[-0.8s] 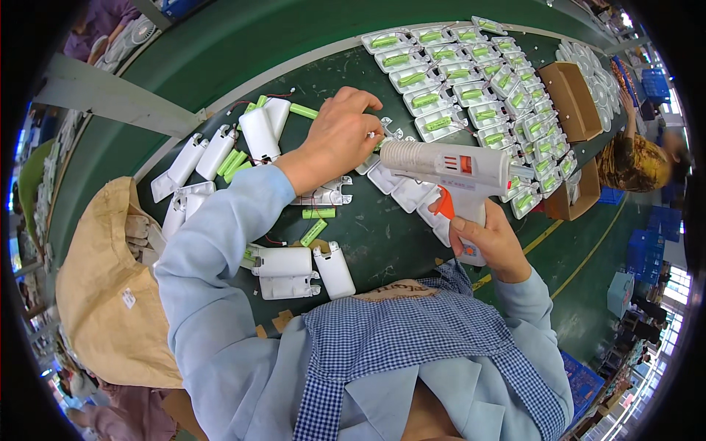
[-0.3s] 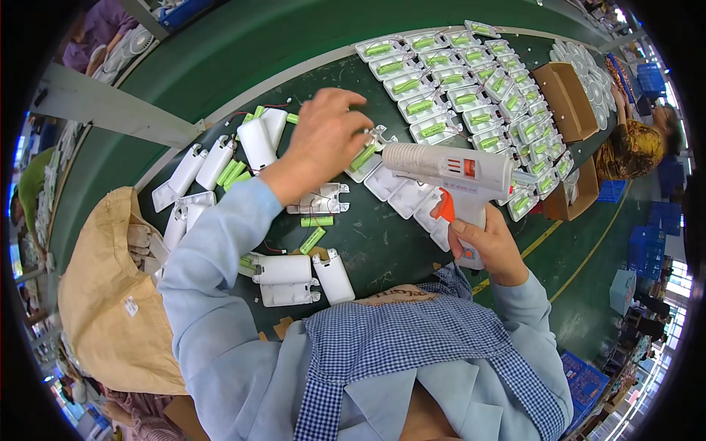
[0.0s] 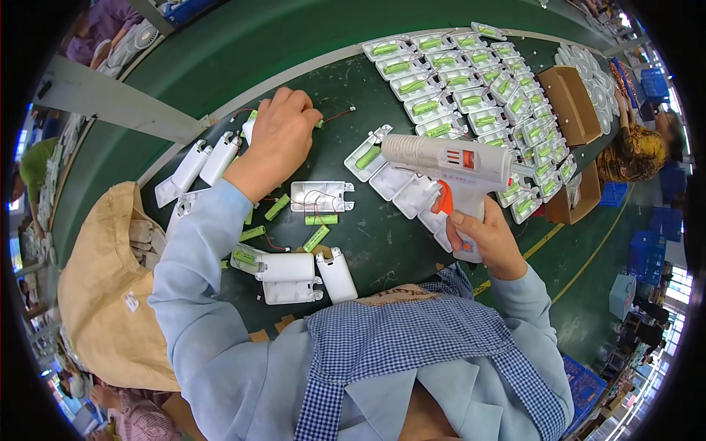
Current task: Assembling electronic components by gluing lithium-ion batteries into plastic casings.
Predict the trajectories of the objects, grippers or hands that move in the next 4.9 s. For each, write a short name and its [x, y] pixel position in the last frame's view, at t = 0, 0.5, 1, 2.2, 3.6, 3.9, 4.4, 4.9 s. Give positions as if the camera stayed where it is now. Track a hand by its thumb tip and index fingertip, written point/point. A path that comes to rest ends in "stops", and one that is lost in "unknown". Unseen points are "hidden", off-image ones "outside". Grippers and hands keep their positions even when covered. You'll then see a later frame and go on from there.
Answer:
white hot glue gun with orange trigger: [458, 165] [467, 175] [473, 195] [473, 207] [484, 203] [491, 217] [484, 224] [487, 223]
green battery with wire lead: [317, 122] [324, 131] [327, 133] [393, 179] stops
left hand: [303, 129]/[313, 119] [319, 136]/[321, 129] [327, 139]/[330, 119] [394, 161]/[396, 159] [316, 205]/[311, 198] [317, 203]/[313, 184] [318, 220]/[316, 217] [333, 225]/[331, 209]
right hand: [453, 216]/[445, 202] [461, 223]/[453, 219] [471, 246]/[463, 237] [469, 256]/[460, 241] [477, 250]/[466, 233] [486, 262]/[476, 249] [482, 267]/[471, 258] [483, 268]/[468, 253]

